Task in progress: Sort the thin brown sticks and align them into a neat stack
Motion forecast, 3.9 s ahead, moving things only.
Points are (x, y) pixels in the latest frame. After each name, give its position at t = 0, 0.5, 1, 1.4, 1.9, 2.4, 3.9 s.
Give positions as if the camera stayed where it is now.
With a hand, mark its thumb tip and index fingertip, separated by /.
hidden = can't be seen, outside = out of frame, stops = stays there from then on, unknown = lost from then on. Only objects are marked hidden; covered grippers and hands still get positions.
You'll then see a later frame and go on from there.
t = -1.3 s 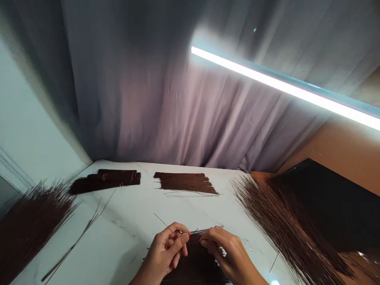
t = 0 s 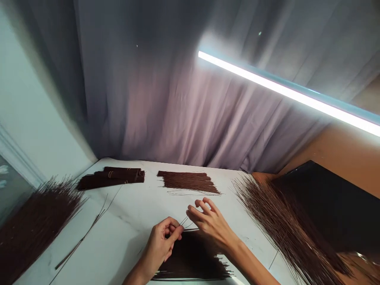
small bunch of thin brown sticks: (183, 222) (191, 220) (192, 226) (192, 224) (197, 226) (196, 222) (198, 227)
left hand: (186, 225)/(181, 234) (185, 227)/(180, 235) (186, 229)/(182, 238) (186, 230)/(182, 239) (190, 237)/(186, 225) (187, 230)/(183, 223) (183, 238)/(192, 241)
right hand: (192, 218)/(188, 215) (219, 210)/(219, 203) (216, 212)/(204, 211) (212, 208)/(208, 213) (200, 215)/(194, 222) (203, 229)/(204, 237) (221, 211)/(218, 207)

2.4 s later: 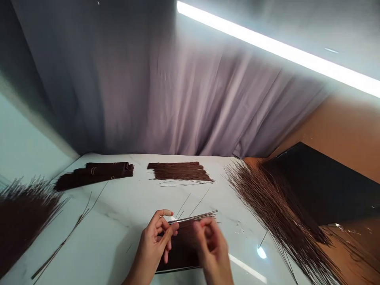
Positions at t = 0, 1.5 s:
left hand: (177, 223)/(173, 216) (174, 230)/(183, 232)
right hand: (192, 222)/(194, 229) (213, 199)/(209, 195)

